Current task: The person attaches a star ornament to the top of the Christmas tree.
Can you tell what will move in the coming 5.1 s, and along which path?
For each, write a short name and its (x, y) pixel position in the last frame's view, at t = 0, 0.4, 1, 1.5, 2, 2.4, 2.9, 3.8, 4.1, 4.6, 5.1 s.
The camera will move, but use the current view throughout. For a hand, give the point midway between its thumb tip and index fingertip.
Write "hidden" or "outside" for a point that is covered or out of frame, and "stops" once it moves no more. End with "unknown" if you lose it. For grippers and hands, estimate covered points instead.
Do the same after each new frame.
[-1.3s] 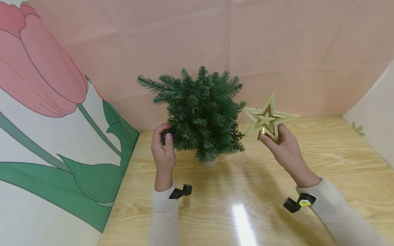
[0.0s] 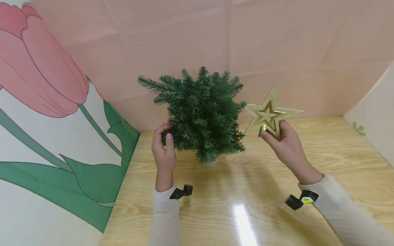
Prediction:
gold star tree topper: (268, 116) (269, 114) (270, 111) (272, 109) (272, 108) (272, 106) (273, 105) (274, 102) (275, 100) (276, 97) (273, 96)
right hand: (273, 131) (274, 130) (274, 127) (274, 125) (274, 123) (275, 122) (276, 121) (274, 121) (275, 119) stops

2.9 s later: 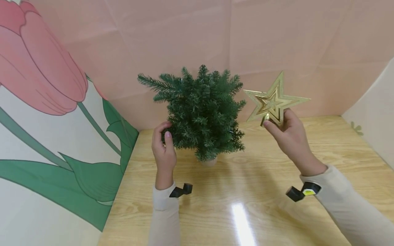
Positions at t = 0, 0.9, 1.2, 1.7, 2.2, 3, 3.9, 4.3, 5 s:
gold star tree topper: (273, 104) (273, 101) (275, 99) (276, 96) (273, 95) (267, 89) (268, 83) (266, 80) (265, 78)
right hand: (276, 120) (274, 120) (275, 118) (277, 116) (275, 116) (272, 109) (271, 104) (270, 101) (268, 100)

